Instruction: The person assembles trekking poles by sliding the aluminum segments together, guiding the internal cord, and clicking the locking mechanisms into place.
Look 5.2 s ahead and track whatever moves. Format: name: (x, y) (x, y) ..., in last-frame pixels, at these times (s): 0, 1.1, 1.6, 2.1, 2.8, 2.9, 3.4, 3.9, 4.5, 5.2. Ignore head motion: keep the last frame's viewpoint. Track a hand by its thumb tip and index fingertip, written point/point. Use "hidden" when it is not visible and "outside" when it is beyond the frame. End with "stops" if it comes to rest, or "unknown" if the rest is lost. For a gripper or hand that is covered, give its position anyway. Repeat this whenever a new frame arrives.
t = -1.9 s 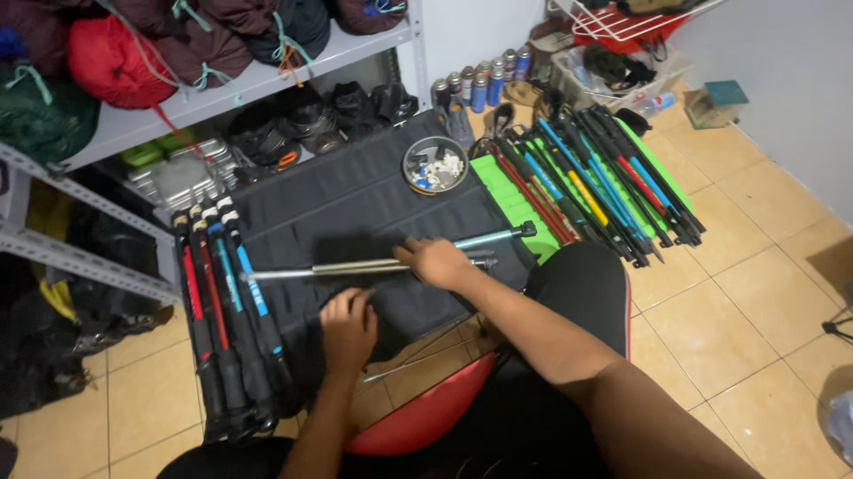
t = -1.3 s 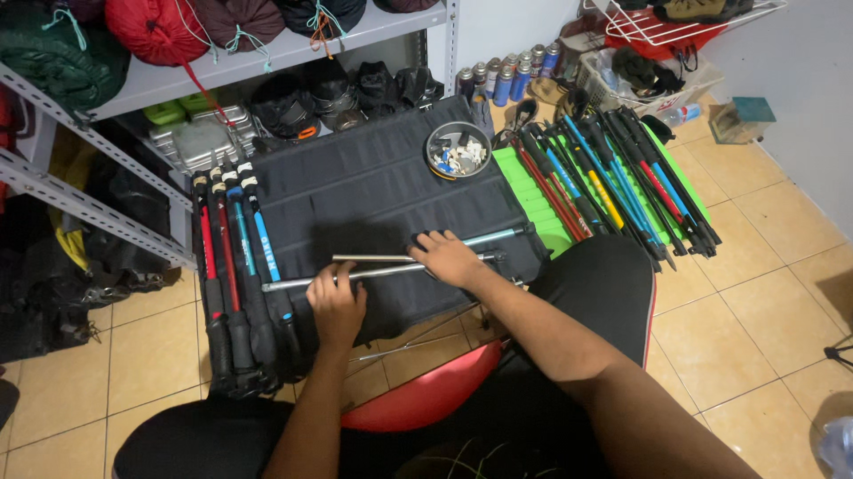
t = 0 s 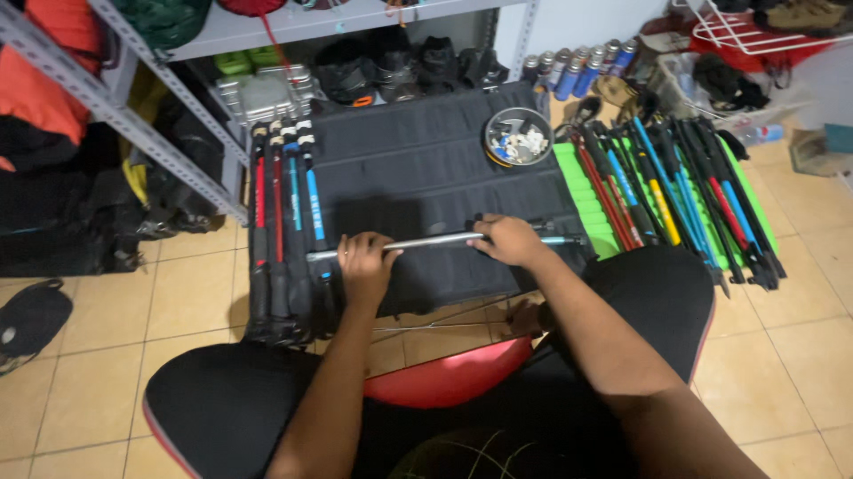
teal pole section with black handle: (460, 245) (468, 242) (460, 240) (455, 239) (407, 240) (392, 243) (374, 255) (343, 246) (323, 240) (320, 242)
silver pole segment with black clamp: (426, 242) (441, 220) (438, 221) (452, 202) (445, 186) stops
thin silver pole segment with tip: (460, 241) (473, 226) (467, 232) (469, 230) (463, 246) (463, 246) (463, 246) (458, 253) (510, 206) (530, 213)
left hand: (398, 252)/(389, 242) (399, 256)/(399, 238) (394, 257)/(393, 234) (392, 256)/(394, 236) (350, 252)/(348, 238) (349, 255)/(348, 239) (412, 255)/(415, 239) (374, 242)/(380, 231) (342, 240)/(354, 230) (340, 245)/(354, 233)
right hand: (471, 243)/(477, 237) (484, 251)/(482, 224) (478, 242)/(477, 228) (498, 229)/(492, 212) (505, 221)/(504, 217) (482, 249)/(484, 232) (452, 251)/(455, 245) (469, 260)/(470, 245) (501, 206)/(497, 198) (503, 217)/(500, 210)

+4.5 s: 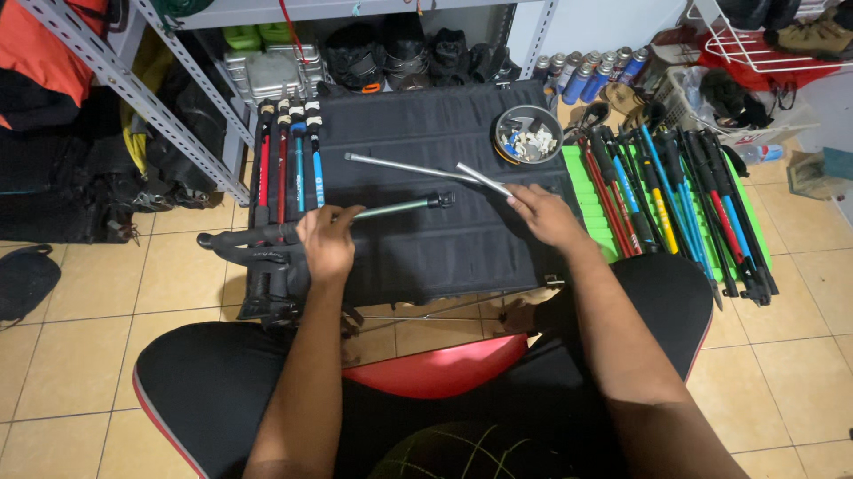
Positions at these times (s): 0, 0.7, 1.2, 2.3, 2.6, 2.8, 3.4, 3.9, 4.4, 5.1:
teal pole section with black handle: (328, 221) (324, 223) (333, 228) (333, 229) (339, 230) (342, 231) (344, 233) (337, 233) stops
silver pole segment with black clamp: (450, 176) (450, 176) (450, 176) (450, 176) (450, 176) (450, 176) (450, 176) (450, 176) (453, 176) (512, 211)
thin silver pole segment with tip: (520, 200) (539, 208) (550, 212) (527, 205) (526, 208) (524, 210) (525, 215) (555, 218) (528, 241) (528, 241)
left hand: (346, 223)/(360, 214) (344, 227)/(359, 217) (356, 230)/(368, 221) (366, 231)/(377, 219) (371, 234)/(382, 219) (373, 235)/(384, 221) (375, 238)/(387, 225) (364, 236)/(379, 223) stops
right hand: (510, 200)/(506, 192) (510, 210)/(507, 204) (510, 216)/(510, 216) (530, 225)/(523, 204) (523, 216)/(518, 209) (505, 223)/(504, 205) (493, 231)/(487, 222) (501, 219)/(503, 210) (481, 203)/(481, 187) (496, 225)/(495, 204)

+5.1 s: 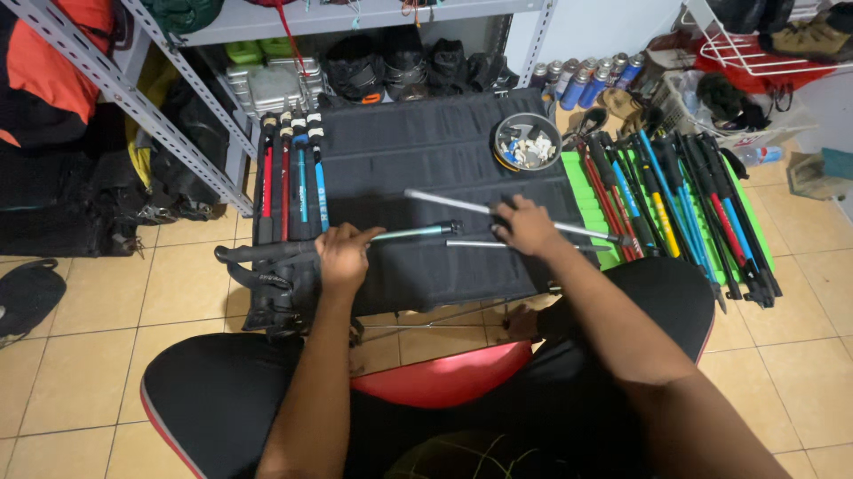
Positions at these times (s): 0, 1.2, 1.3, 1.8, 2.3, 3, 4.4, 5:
teal pole section with black handle: (339, 241) (332, 242) (332, 241) (330, 240) (320, 233) (325, 237) (334, 241) (341, 229)
silver pole segment with black clamp: (512, 217) (571, 215) (567, 214) (567, 203) (560, 216) (557, 212) (490, 227) (488, 219)
left hand: (365, 244)/(379, 233) (414, 235)/(419, 226) (413, 234)/(419, 226) (413, 234)/(418, 225) (410, 231)/(416, 224) (425, 233)/(427, 223) (443, 236)/(438, 229) (442, 229)/(440, 219)
right hand: (497, 232)/(496, 211) (538, 224)/(529, 215) (536, 224)/(525, 216) (534, 219)/(521, 209) (519, 228)/(505, 218) (502, 230)/(491, 220) (484, 235)/(484, 232) (504, 226)/(504, 220)

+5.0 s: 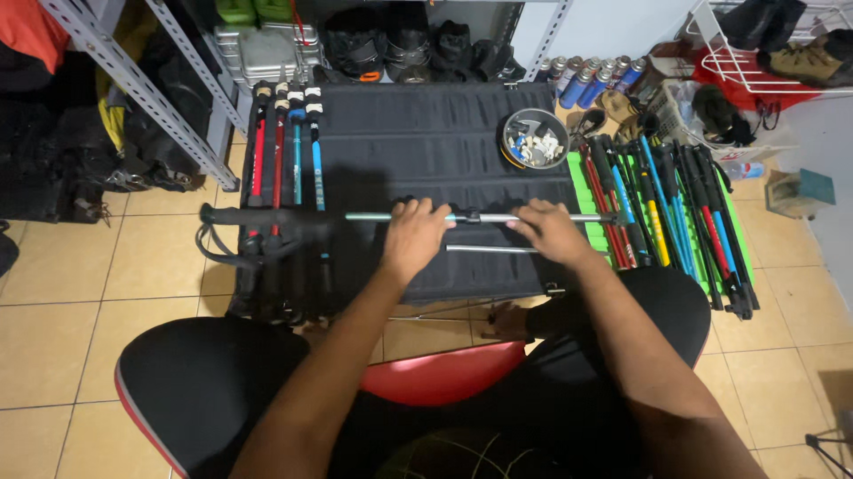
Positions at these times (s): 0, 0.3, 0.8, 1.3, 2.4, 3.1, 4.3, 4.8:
teal pole section with black handle: (341, 216) (339, 222) (335, 215) (323, 212) (304, 214) stops
silver pole segment with black clamp: (496, 217) (468, 224) (460, 218) (426, 220) (405, 212) (381, 213) (337, 218) (339, 216)
thin silver pole segment with tip: (528, 249) (528, 249) (528, 249) (528, 249) (528, 249) (528, 249) (521, 245) (542, 217)
left hand: (448, 224)/(446, 212) (444, 232)/(446, 220) (441, 225)/(442, 213) (426, 223)/(427, 216) (417, 220)/(420, 208) (407, 219)/(411, 207) stops
right hand: (511, 226)/(511, 219) (480, 231)/(478, 224) (503, 224)/(508, 223) (472, 229)/(470, 222) (475, 218)/(483, 219) (489, 215)/(485, 196) (472, 246)/(476, 241) (496, 214)/(486, 207)

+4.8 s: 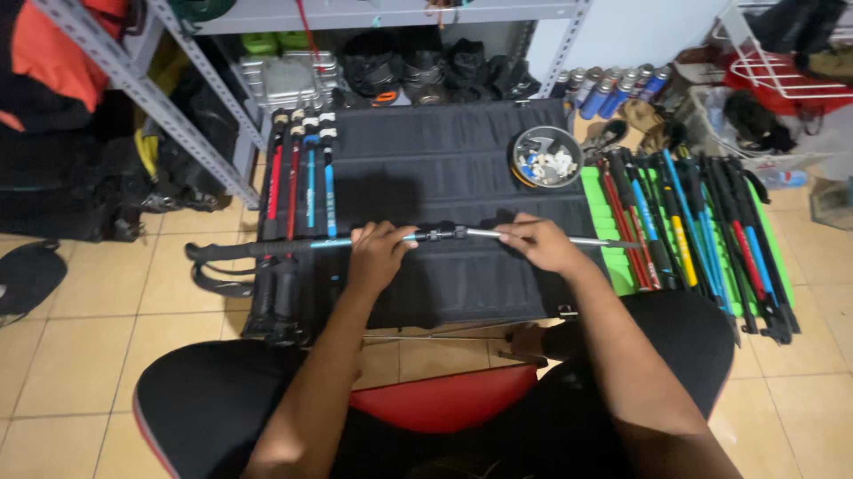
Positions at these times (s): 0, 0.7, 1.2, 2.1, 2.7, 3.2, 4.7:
teal pole section with black handle: (312, 245) (299, 240) (297, 247) (305, 252) (292, 245) (276, 248) (300, 245)
silver pole segment with black clamp: (345, 242) (334, 241) (332, 246) (339, 250) (325, 243) (311, 246) (336, 246)
thin silver pole segment with tip: (553, 238) (547, 249) (546, 238) (550, 243) (526, 233) (514, 238) (485, 253)
left hand: (412, 244)/(416, 231) (409, 250)/(412, 238) (406, 252)/(405, 240) (413, 256)/(412, 243) (409, 248)/(409, 233) (398, 249)/(397, 235) (420, 258)/(424, 243)
right hand: (502, 238)/(493, 231) (491, 248)/(485, 249) (487, 250)/(479, 241) (477, 253)/(471, 243) (528, 243)/(551, 242) (521, 240)/(538, 238) (499, 258)/(504, 250)

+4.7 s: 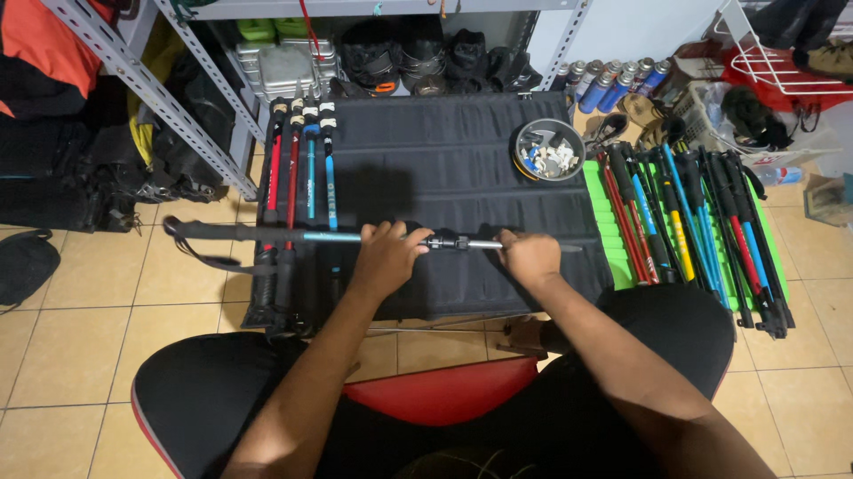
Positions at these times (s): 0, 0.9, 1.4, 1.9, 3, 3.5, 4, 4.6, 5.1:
teal pole section with black handle: (303, 236) (315, 227) (311, 232) (315, 236) (283, 249) (295, 254) (315, 271) (320, 249) (356, 249)
silver pole segment with black clamp: (339, 237) (351, 232) (345, 236) (348, 238) (319, 248) (331, 252) (347, 268) (352, 251) (388, 248)
thin silver pole segment with tip: (486, 245) (490, 246) (489, 247) (492, 251) (471, 241) (454, 250) (442, 260) (419, 256) (447, 244)
left hand: (424, 249)/(427, 234) (441, 252)/(441, 234) (440, 253)/(441, 235) (440, 258)/(440, 238) (428, 254)/(431, 236) (441, 262)/(440, 244) (454, 269)/(455, 253) (449, 269)/(457, 249) (440, 255)/(447, 241)
right hand: (501, 250)/(506, 242) (464, 256)/(470, 240) (463, 258)/(465, 240) (462, 262)/(464, 247) (512, 246)/(514, 234) (495, 251)/(505, 252) (483, 256)/(495, 256) (462, 279)/(472, 252) (486, 251)/(497, 242)

